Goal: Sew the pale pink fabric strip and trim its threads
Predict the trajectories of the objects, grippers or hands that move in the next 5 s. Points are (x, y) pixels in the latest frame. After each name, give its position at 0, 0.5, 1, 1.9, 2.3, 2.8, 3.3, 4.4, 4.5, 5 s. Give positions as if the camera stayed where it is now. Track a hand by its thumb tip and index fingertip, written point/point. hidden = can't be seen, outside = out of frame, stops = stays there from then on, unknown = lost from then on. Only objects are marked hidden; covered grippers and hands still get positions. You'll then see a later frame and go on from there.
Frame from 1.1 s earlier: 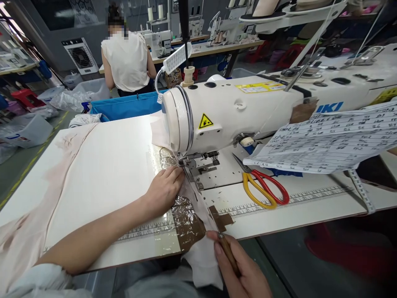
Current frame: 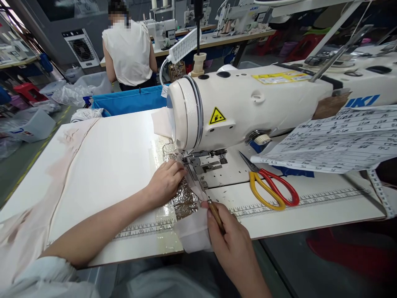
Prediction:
wooden-handled awl: (214, 212) (208, 202) (207, 198) (209, 195) (200, 185) (199, 185) (197, 182) (211, 210) (220, 230) (224, 236)
pale pink fabric piece: (195, 223) (192, 221) (189, 216) (188, 205) (186, 201) (185, 200) (188, 203) (190, 216) (192, 220) (194, 221)
left hand: (180, 174)/(188, 173) (185, 180)/(189, 176) (181, 178)/(185, 170) (178, 164)/(184, 168) (180, 163)/(185, 167) (181, 163)/(184, 167) (183, 164)/(183, 165) (178, 171)/(190, 173) (180, 174)/(190, 174) (183, 186)/(192, 175)
right hand: (209, 212)/(201, 203) (205, 202)/(197, 198) (203, 198)/(197, 193) (211, 204)/(206, 192) (205, 192)/(198, 182) (203, 190)/(196, 179) (201, 189)/(196, 179) (215, 213)/(207, 204) (225, 233)/(215, 224) (230, 245)/(218, 228)

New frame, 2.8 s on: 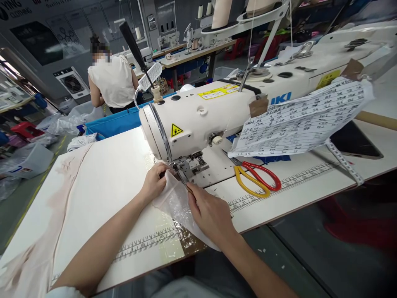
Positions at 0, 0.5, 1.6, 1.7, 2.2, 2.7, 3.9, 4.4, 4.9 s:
wooden-handled awl: (189, 189) (187, 187) (202, 210) (212, 227) (216, 233) (210, 222) (194, 207) (189, 203) (203, 212)
pale pink fabric piece: (179, 205) (183, 208) (185, 220) (187, 224) (189, 224) (191, 223) (187, 218) (180, 208) (182, 203)
left hand: (170, 172)/(173, 175) (173, 172)/(173, 173) (169, 179)/(180, 179) (170, 182)/(181, 180) (176, 193)/(182, 180) (178, 194)/(182, 178) (181, 199)/(183, 181) (172, 188)/(177, 175) (183, 198)/(183, 182)
right hand: (192, 192)/(186, 183) (191, 192)/(187, 183) (205, 212)/(199, 205) (216, 229)/(207, 222) (222, 239)/(210, 226) (218, 226)/(207, 218) (203, 212)/(194, 205) (196, 206)/(189, 203) (208, 216)/(201, 209)

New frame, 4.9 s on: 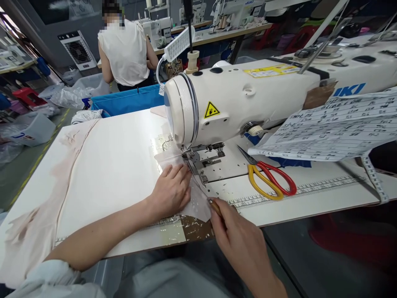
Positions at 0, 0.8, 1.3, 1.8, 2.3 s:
wooden-handled awl: (213, 204) (231, 203) (230, 203) (218, 198) (188, 185)
pale pink fabric piece: (189, 192) (172, 161) (169, 156) (167, 148) (166, 143)
left hand: (191, 187)/(192, 171) (194, 191)/(193, 175) (193, 190)/(193, 174) (191, 185)/(190, 170) (184, 179)/(186, 168)
right hand: (218, 209)/(210, 201) (228, 206)/(222, 199) (226, 206)/(222, 197) (217, 202)/(214, 189) (191, 190)/(186, 184)

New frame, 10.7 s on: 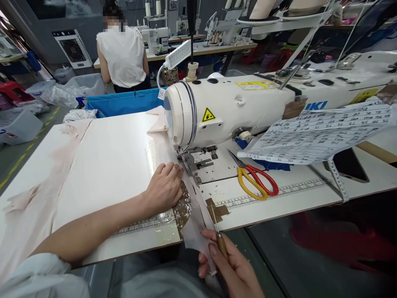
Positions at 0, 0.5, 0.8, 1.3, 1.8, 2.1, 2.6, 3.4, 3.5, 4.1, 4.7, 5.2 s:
wooden-handled awl: (220, 241) (222, 239) (223, 242) (226, 247) (208, 252) (208, 257) (228, 270) (176, 292) (175, 292) (199, 182) (193, 180) (192, 179)
pale pink fabric piece: (195, 211) (194, 210) (195, 210) (197, 206) (198, 207) (196, 206) (200, 223) (174, 214) (173, 211) (194, 206) (194, 211) (193, 210)
left hand: (181, 184)/(183, 170) (182, 181)/(183, 166) (184, 184)/(185, 171) (185, 187)/(186, 174) (182, 181)/(184, 169) (181, 180)/(183, 169) (181, 181)/(183, 169) (177, 167)/(179, 168) (177, 164)/(176, 166) (181, 164)/(180, 166) stops
right hand: (209, 241)/(200, 233) (211, 238)/(200, 234) (212, 241)/(202, 239) (216, 245)/(206, 238) (218, 260)/(201, 244) (216, 260)/(200, 243) (214, 261)/(202, 256) (184, 283)/(158, 265) (184, 274)/(159, 257) (204, 186)/(197, 179) (199, 186)/(193, 176) (198, 185)/(192, 174)

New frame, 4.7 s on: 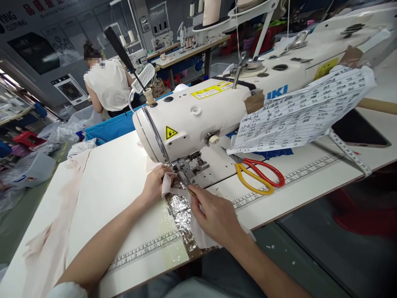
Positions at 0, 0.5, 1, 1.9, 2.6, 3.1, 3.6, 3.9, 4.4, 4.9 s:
wooden-handled awl: (188, 190) (188, 189) (187, 189) hidden (248, 249) (233, 241) (221, 227) (213, 217) (204, 207) (200, 204)
pale pink fabric piece: (195, 223) (196, 223) (195, 224) (217, 236) (224, 252) (211, 243) (203, 239) (196, 232) (192, 228) (191, 226)
left hand: (175, 174)/(174, 177) (174, 174)/(174, 175) (171, 176)/(176, 178) (175, 192)/(182, 180) (171, 188)/(180, 179) (173, 189)/(180, 179) (172, 186)/(181, 181) (171, 184)/(178, 178) (171, 183)/(176, 177) (174, 188)/(177, 179)

